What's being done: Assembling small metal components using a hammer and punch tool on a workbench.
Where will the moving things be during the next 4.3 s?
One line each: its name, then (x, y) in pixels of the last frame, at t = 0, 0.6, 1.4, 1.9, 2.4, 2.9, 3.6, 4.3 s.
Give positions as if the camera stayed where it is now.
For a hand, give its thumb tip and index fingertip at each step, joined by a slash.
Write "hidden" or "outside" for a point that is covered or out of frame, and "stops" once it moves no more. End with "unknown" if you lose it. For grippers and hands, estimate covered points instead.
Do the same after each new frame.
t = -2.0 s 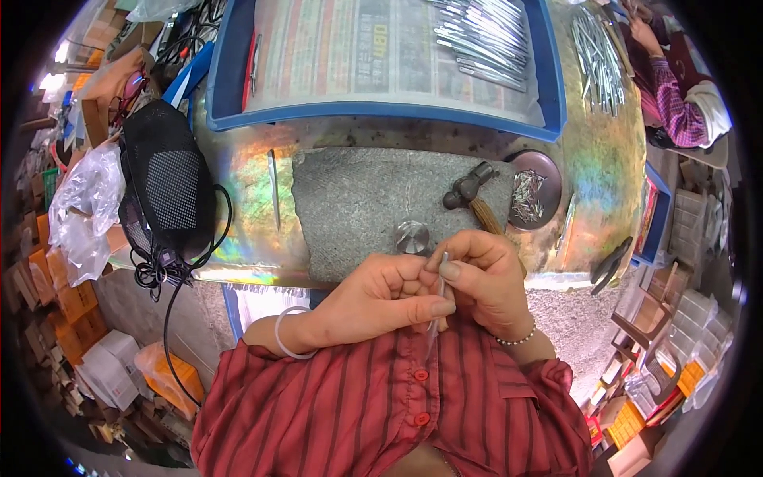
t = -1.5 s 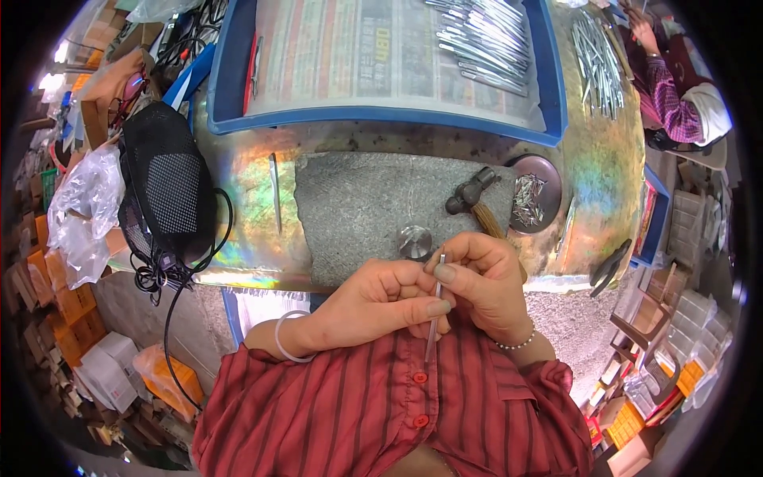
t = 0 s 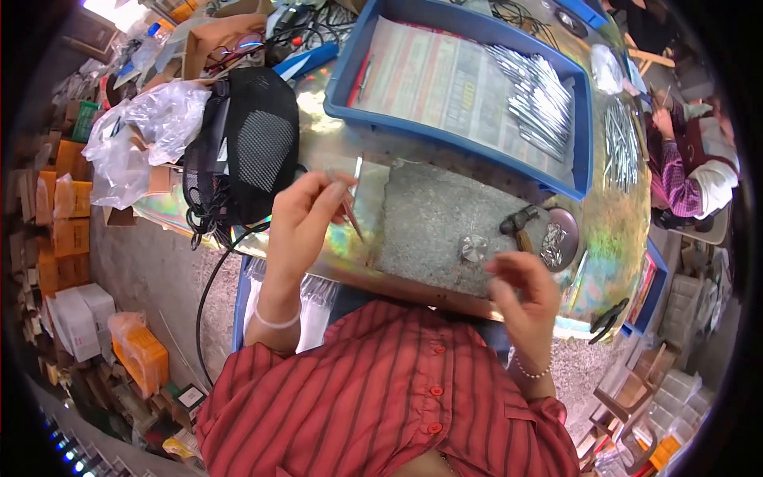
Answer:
flat silver metal leg: (349, 212) (352, 194) (364, 190) stops
flat silver metal leg: hidden hidden hidden hidden hidden hidden (438, 241) (424, 247)
ball-peen hammer with wooden handle: (521, 233) (524, 239) (512, 256) (482, 259) (484, 250) (488, 240) (564, 242) (577, 237)
left hand: (341, 186)/(349, 189) (358, 171)/(351, 155) (404, 142)/(409, 128) (536, 147)/(534, 142) (531, 148)/(532, 143) (520, 147)/(526, 141) (444, 252)/(443, 241) (431, 254)/(437, 245)
right hand: (496, 283)/(500, 256) (530, 280)/(543, 257) (520, 281)/(534, 258) (500, 287)/(498, 263) (502, 282)/(503, 261) (502, 276)/(506, 256) (559, 252)/(569, 251) (569, 249)/(572, 253)

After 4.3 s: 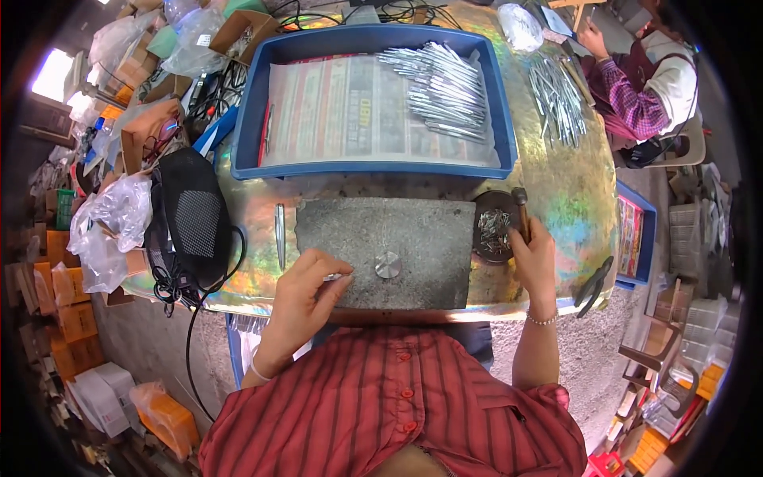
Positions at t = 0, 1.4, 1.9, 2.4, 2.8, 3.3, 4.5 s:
flat silver metal leg: (335, 277) (370, 275) (367, 280) (338, 262) (348, 256) (352, 262) hidden
ball-peen hammer with wooden handle: (523, 215) (455, 258) (447, 280) (461, 254) (457, 260) (457, 262) (410, 310)
left hand: (344, 281)/(347, 272) (379, 280)/(391, 281) (377, 284)/(387, 279) (360, 270)/(366, 267) (380, 268)/(384, 269) (381, 270)/(384, 270) (393, 295)/(400, 285)
right hand: (515, 230)/(521, 233) (412, 294)/(419, 287) (409, 293)/(417, 285) (449, 279)/(447, 254) (435, 284)/(435, 270) (434, 288)/(435, 273) (402, 316)/(402, 295)

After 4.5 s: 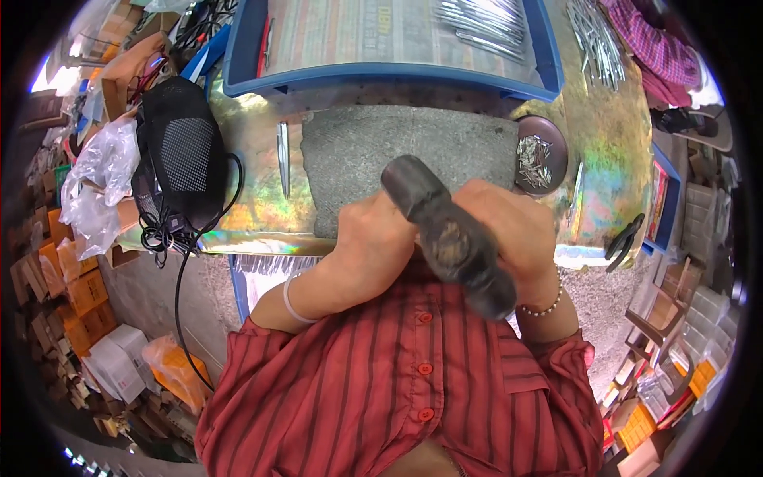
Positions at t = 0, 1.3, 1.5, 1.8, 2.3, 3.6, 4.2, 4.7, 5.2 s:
flat silver metal leg: hidden hidden hidden (385, 174) (345, 164) (429, 239) (451, 237) (447, 249) (457, 258)
ball-peen hammer with wooden handle: (453, 241) (613, 432) (690, 389) (584, 253) (504, 161) stops
silver compass leg with thumbscrew: (577, 191) (577, 191) (577, 191) (577, 191) hidden (569, 232) (473, 246) (513, 254) (462, 256)
black pliers: (624, 241) (624, 241) (624, 241) (624, 241) (624, 241) (624, 241) (624, 241) (624, 241) (628, 218)
left hand: (421, 223)/(430, 210) (415, 202)/(431, 195) (413, 206)/(430, 199) (414, 204)/(419, 196) (369, 181)/(380, 159) (430, 241)/(446, 221) (440, 252)/(447, 241) (432, 267)/(434, 257) (442, 272)/(445, 262)
right hand: (440, 248)/(446, 220) (537, 318)/(545, 285) (577, 358)/(586, 357) (564, 297)/(582, 256) (550, 184)/(563, 159) (581, 217)/(583, 206) (469, 249)/(472, 229) (508, 231)/(519, 209) (619, 225)/(636, 220)

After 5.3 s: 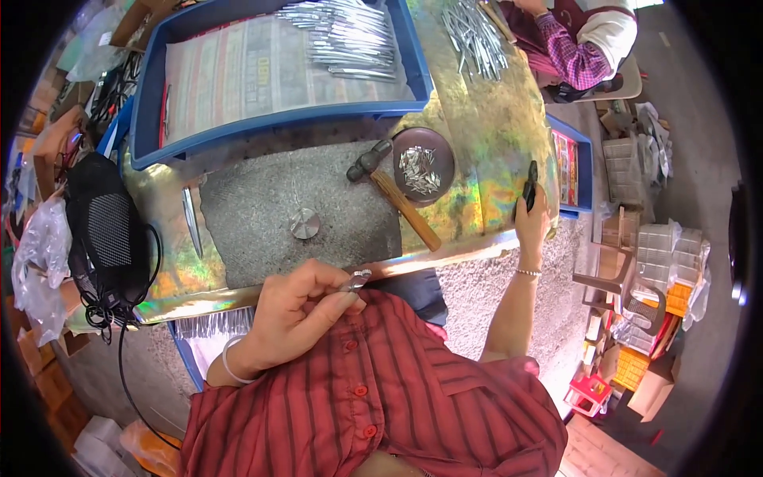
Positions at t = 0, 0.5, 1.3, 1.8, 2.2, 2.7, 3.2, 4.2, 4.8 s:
flat silver metal leg: (355, 280) (356, 274) (339, 259) (329, 281) (331, 283) (343, 282) (372, 263) (320, 271) (299, 276)
silver compass leg with thumbscrew: (361, 277) (365, 266) (346, 253) (336, 286) (342, 284) (352, 285) (379, 267) (330, 274) (312, 276)
left hand: (343, 296)/(343, 289) (347, 291)/(346, 284) (335, 277)/(325, 274) (336, 280)/(328, 278) (340, 262)/(330, 264) (355, 269)/(339, 269) (387, 246)/(363, 258) (325, 253)/(315, 260) (303, 248)/(293, 263)
right hand: (525, 200)/(541, 186) (361, 281)/(361, 266) (337, 267)/(342, 257) (332, 240)/(344, 247) (333, 223)/(347, 233) (355, 225)/(362, 237) (389, 202)/(391, 210) (323, 209)/(337, 220) (298, 216)/(312, 226)

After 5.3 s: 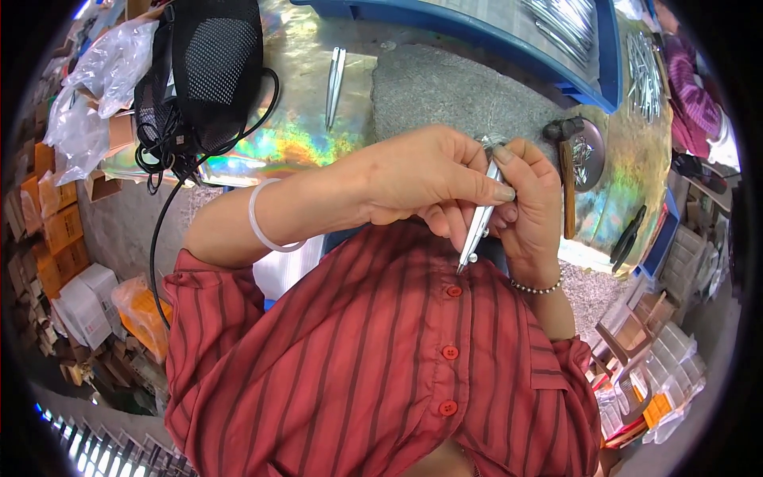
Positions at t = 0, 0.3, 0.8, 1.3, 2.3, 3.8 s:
flat silver metal leg: (479, 211) (477, 218) (470, 213) (479, 210) (515, 237) (505, 223)
silver compass leg with thumbscrew: (484, 216) (481, 223) (477, 221) (487, 217) (528, 245) (513, 236)
left hand: (511, 190)/(482, 198) (506, 199)/(480, 205) (490, 195)/(475, 201) (500, 201)/(480, 197) (536, 235)/(512, 228) (525, 228)/(504, 219)
right hand: (505, 150)/(513, 170) (500, 152)/(509, 173) (478, 147)/(487, 161) (487, 146)/(495, 163) (541, 177)/(543, 193) (538, 173)/(535, 180)

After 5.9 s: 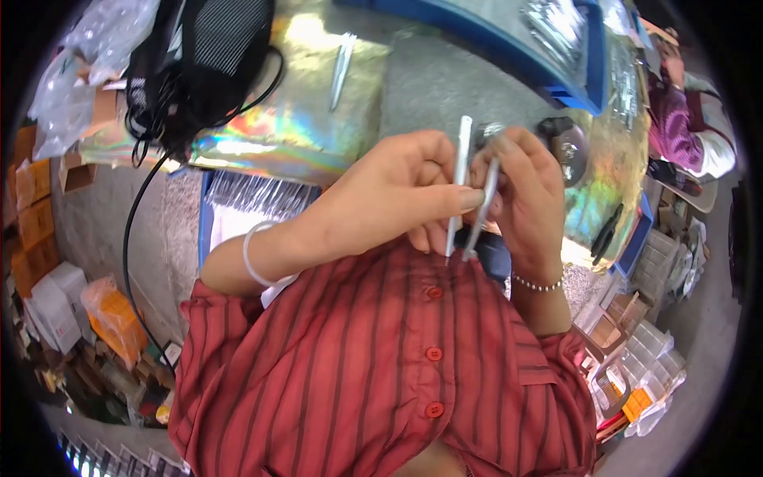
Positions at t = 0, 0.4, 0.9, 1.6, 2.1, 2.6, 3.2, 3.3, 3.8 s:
flat silver metal leg: (459, 185) (436, 111) (443, 108) (464, 107) (494, 172) hidden hidden hidden (466, 109)
ball-peen hammer with wooden handle: (553, 131) (553, 131) (553, 131) (566, 161) (595, 165) (571, 177) (628, 206) (617, 201) (635, 183)
silver compass leg with thumbscrew: (484, 207) (586, 208) (608, 188) stops
left hand: (472, 196)/(459, 186) (457, 132)/(446, 112) (470, 144)/(470, 132) (484, 138)/(486, 133) (487, 156)/(505, 147) (464, 182)/(478, 162) (483, 154)/(507, 151) (484, 153)/(507, 151) (512, 148)/(513, 138)
right hand: (511, 138)/(504, 150) (601, 183)/(598, 187) (560, 188)/(572, 172) (549, 200)/(558, 176) (559, 206)/(567, 174) (537, 200)/(558, 171) (588, 260)/(604, 212) (581, 261)/(598, 210) (603, 232)/(619, 198)

